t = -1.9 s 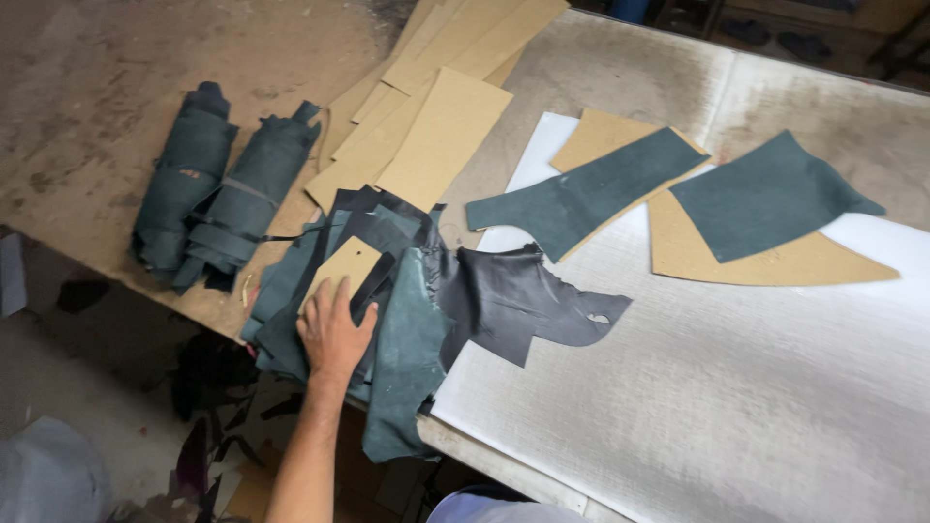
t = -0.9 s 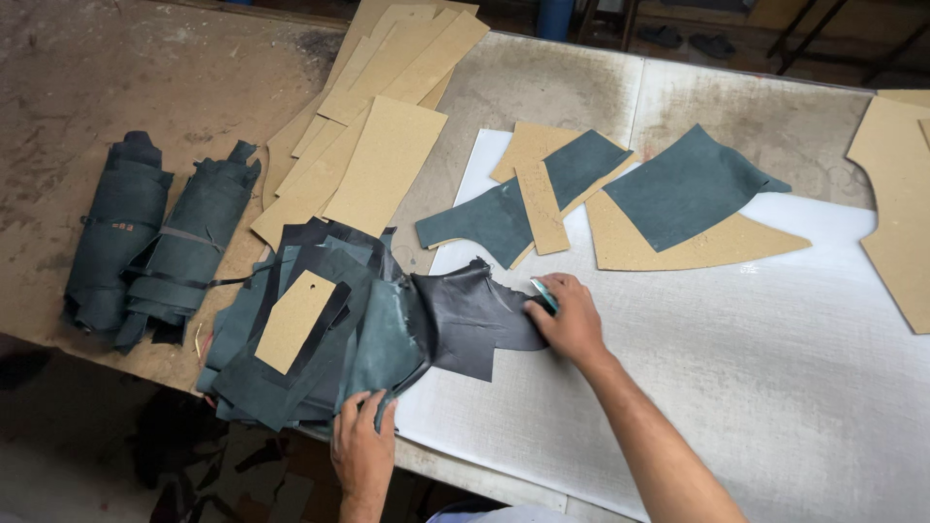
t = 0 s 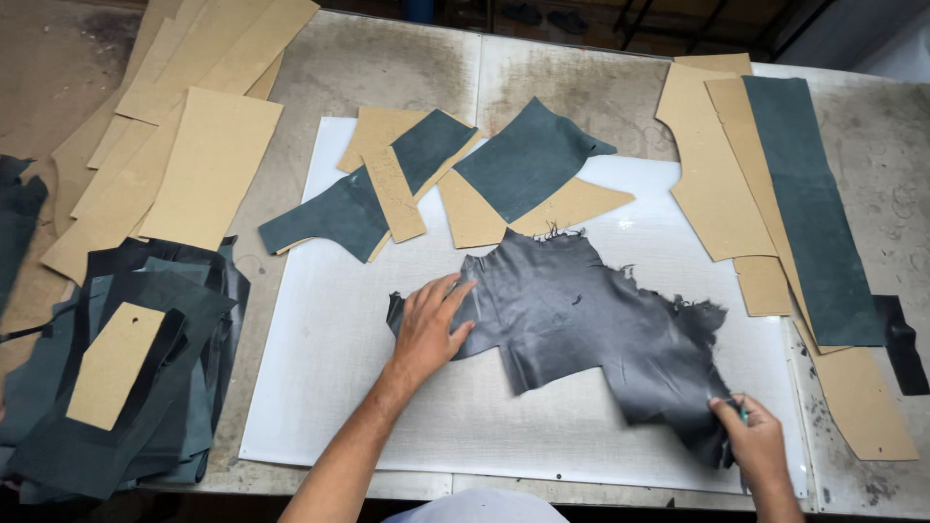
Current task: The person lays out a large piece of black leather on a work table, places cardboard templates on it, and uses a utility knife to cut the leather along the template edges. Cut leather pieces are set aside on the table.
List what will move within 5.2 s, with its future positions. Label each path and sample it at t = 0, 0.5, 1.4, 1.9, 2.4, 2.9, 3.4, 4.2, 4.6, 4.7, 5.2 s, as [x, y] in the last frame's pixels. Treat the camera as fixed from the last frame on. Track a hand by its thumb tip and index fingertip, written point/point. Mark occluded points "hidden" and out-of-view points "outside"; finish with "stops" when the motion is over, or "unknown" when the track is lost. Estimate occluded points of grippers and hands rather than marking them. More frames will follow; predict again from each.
large ragged black leather piece: [574, 320] [572, 328] [576, 319] [598, 337] [594, 338] [603, 347] [646, 353] [704, 362] stops
small rectangular cardboard strip: [394, 193] [394, 193] [394, 193] [394, 193] [394, 193] [394, 193] [394, 193] [395, 185] [396, 181] [408, 192] [706, 413]
teal utility knife: [741, 413] [726, 438] [733, 446] [731, 443] [729, 406] [739, 414] [742, 419] [744, 414] [745, 411] [742, 420] [780, 418]
left hand: [468, 320]/[462, 274] [417, 327]/[395, 324] [629, 410]/[624, 347] [510, 366]/[490, 316] [499, 363]/[483, 326] [502, 365]/[498, 351] [524, 363]/[518, 339] [450, 226]/[408, 201] [399, 215]/[379, 192] [405, 219]/[396, 198] [631, 369]/[639, 343]
right hand: [710, 400]/[711, 406] [693, 421]/[699, 433] [703, 431]/[703, 443] [699, 429]/[696, 432] [696, 391]/[700, 399] [702, 387]/[714, 391] [709, 410]/[733, 388] unknown

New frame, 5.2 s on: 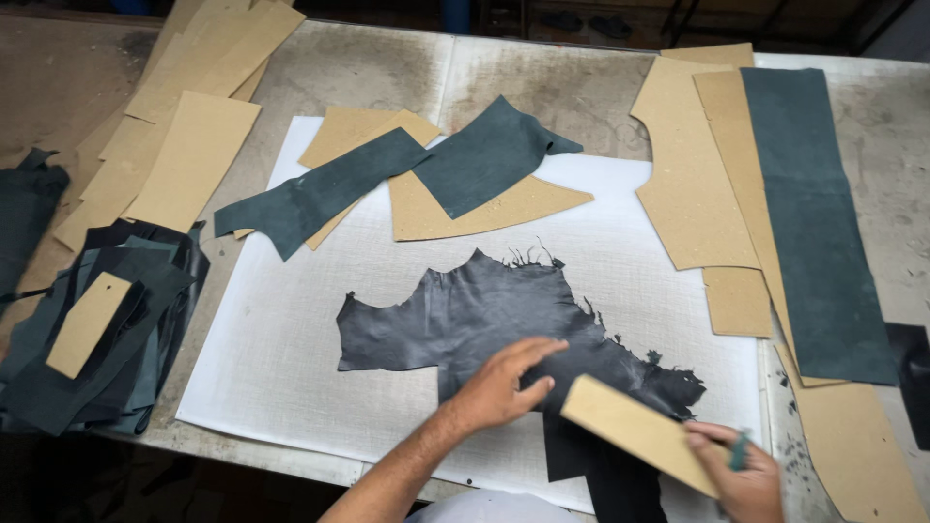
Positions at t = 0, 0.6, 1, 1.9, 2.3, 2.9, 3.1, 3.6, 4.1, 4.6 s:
small rectangular cardboard strip: [642, 433] hidden hidden [886, 392] stops
long curved cardboard template: [341, 211] [342, 184] [356, 149] [313, 435] [519, 338] [479, 326] [477, 323] [483, 323] [490, 321] [482, 321]
teal utility knife: [738, 450] [785, 426] [742, 436] [555, 426] [692, 403] [625, 371] [644, 373] [645, 385] [652, 384] [656, 378]
left hand: [540, 373]/[555, 345] [358, 208]/[325, 180] [284, 177]/[284, 167] [338, 366]/[391, 374] [434, 389]/[426, 363] [376, 379]/[361, 330] [365, 375]/[359, 328] [368, 374]/[364, 329] [371, 376]/[371, 331] [374, 374]/[374, 330]
right hand: [702, 432]/[702, 420] [720, 403]/[723, 397] [706, 425]/[702, 417] [530, 437]/[516, 436] [665, 399]/[657, 385] [597, 367]/[595, 366] [604, 367]/[619, 353] [612, 381]/[618, 367] [619, 377]/[626, 364] [625, 372]/[633, 359]

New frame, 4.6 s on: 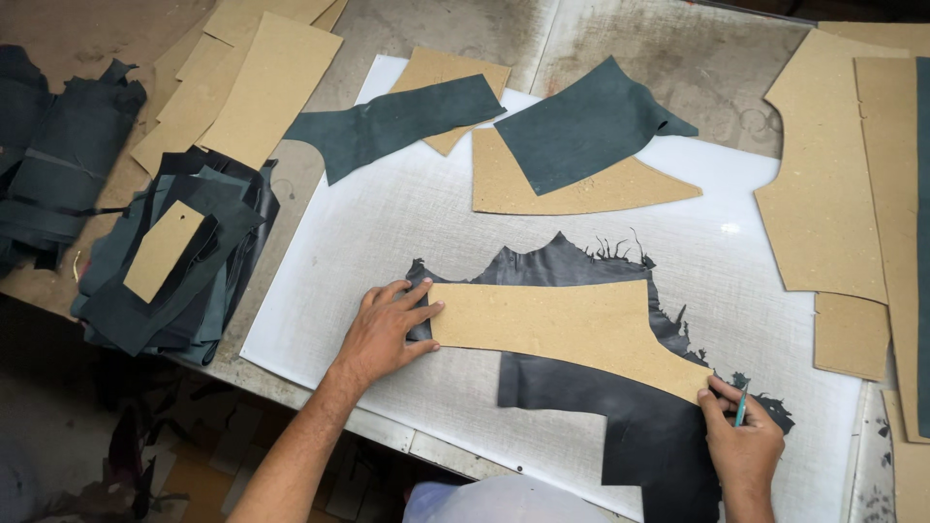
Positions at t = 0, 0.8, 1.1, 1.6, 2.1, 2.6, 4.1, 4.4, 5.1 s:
long curved cardboard template: [570, 324] [562, 324] [554, 325] [550, 316] [557, 321] stops
teal utility knife: [741, 407] [741, 414] [742, 412] [587, 313] [476, 276] [670, 286] [483, 374] [513, 355] [727, 429]
left hand: [436, 351]/[440, 305] [433, 352]/[437, 308] [440, 355]/[439, 310] [458, 340]/[455, 306] [451, 334]/[448, 302] [449, 335]/[458, 309] [506, 298]/[549, 310] [500, 290]/[550, 310] [474, 291]/[546, 309]
right hand: [705, 394]/[715, 381] [703, 395]/[711, 386] [717, 398]/[723, 389] [588, 326]/[587, 309] [446, 284]/[446, 275] [657, 293]/[638, 277] [446, 366]/[443, 346] [451, 362]/[442, 345] [712, 424]/[698, 408]

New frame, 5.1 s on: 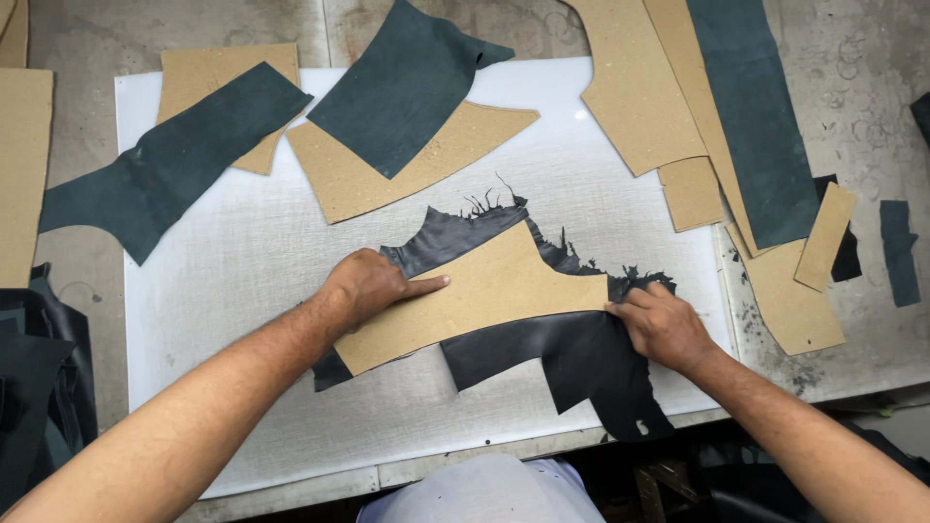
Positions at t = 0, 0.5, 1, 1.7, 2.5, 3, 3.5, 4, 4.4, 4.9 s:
long curved cardboard template: [472, 295] [472, 295] [472, 295] [472, 295] [472, 295] [472, 295] [472, 295] [472, 295] [439, 262] outside
teal utility knife: [632, 312] [629, 316] [613, 331] [545, 238] [614, 280] [571, 248] [455, 398] [534, 344] [542, 328] [527, 358]
ragged black leather offcut: hidden hidden hidden hidden hidden [467, 223] [356, 282] [359, 474] hidden hidden
left hand: [369, 298]/[447, 282] [568, 351]/[572, 304] [581, 334]/[595, 298] [545, 307]/[511, 235] [546, 306]/[515, 230] [448, 257]/[415, 228] [315, 332]/[303, 332] [336, 472]/[318, 436] [376, 351]/[331, 308] [2, 240]/outside
right hand: [620, 314]/[606, 306] [626, 316]/[627, 287] [607, 338]/[607, 316] [545, 246]/[541, 224] [619, 283]/[602, 276] [560, 262]/[573, 234] [450, 407]/[440, 385] [510, 344]/[506, 333] [500, 319]/[503, 314] [511, 358]/[511, 343]

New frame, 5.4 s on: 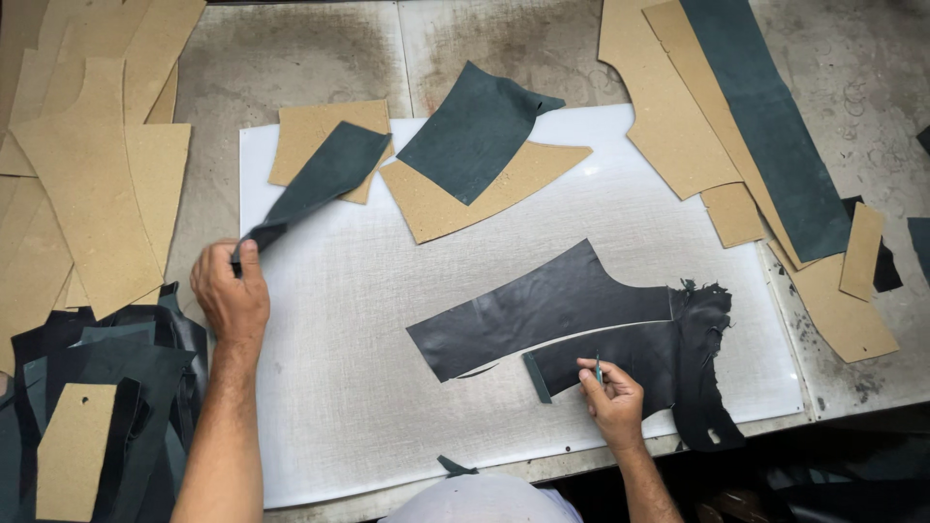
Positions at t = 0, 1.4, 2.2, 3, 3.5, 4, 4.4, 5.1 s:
curved green leather panel: [317, 179] [454, 309] hidden hidden hidden hidden hidden hidden
curved leather panel, black with green back: [538, 308] [653, 256] [442, 320] outside [328, 353] [452, 287] [458, 298] [464, 297]
teal utility knife: [599, 373] [752, 205] [471, 338] [389, 376] [350, 273] [524, 237] [531, 266] [532, 269]
dark green leather panel: hidden hidden hidden [52, 515] outside [52, 509] outside outside
left hand: [254, 244]/[244, 254] [357, 383]/[328, 359] [384, 364]/[354, 360] outside [135, 448]/[94, 434] [157, 407]/[121, 396] [18, 417]/[34, 418] outside
right hand: [583, 374]/[580, 362] [702, 207]/[701, 217] [473, 352]/[457, 323] [389, 435]/[371, 412] [361, 312]/[341, 294] [477, 266]/[479, 244] [479, 282]/[485, 261] [490, 280]/[496, 262]

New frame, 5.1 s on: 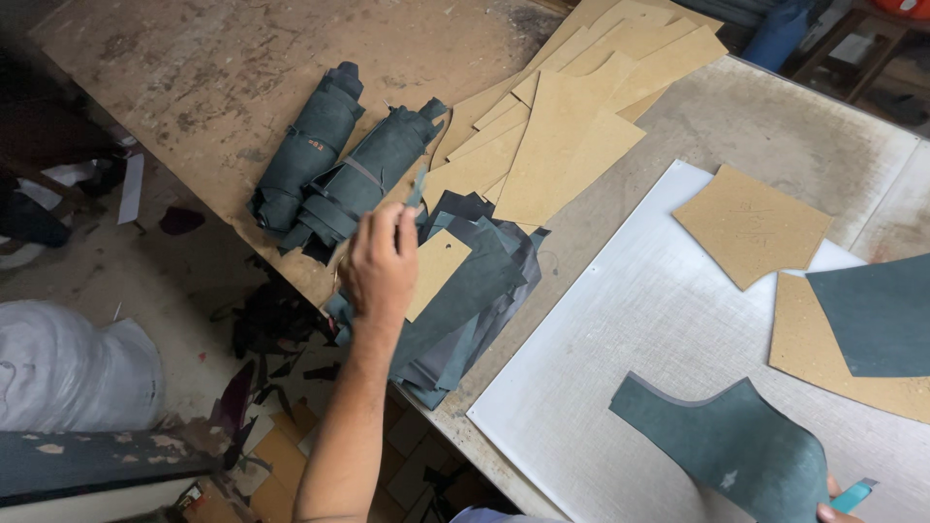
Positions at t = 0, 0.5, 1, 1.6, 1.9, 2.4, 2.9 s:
curved leather panel, black with green back: [734, 443] [748, 439] [527, 376] [463, 297] [456, 295] [505, 269] [505, 269]
teal utility knife: [852, 497] [813, 422] [558, 303] [487, 334] [486, 332] [638, 450] outside
small tapered cardboard template with hole: [437, 269] [437, 269] [437, 269] [437, 269] [427, 253] [443, 285] hidden
dark green leather panel: [407, 218] [378, 308] [378, 308] hidden hidden hidden hidden
left hand: [412, 219]/[404, 218] [483, 318]/[470, 281] [442, 419]/[439, 371] [416, 304]/[382, 273] [407, 267]/[393, 252] [477, 322]/[471, 309] outside
right hand: [786, 459]/[796, 444] [783, 442]/[769, 406] [567, 324]/[529, 298] [500, 345]/[478, 306] [503, 348]/[477, 304] [615, 452]/[605, 433] outside

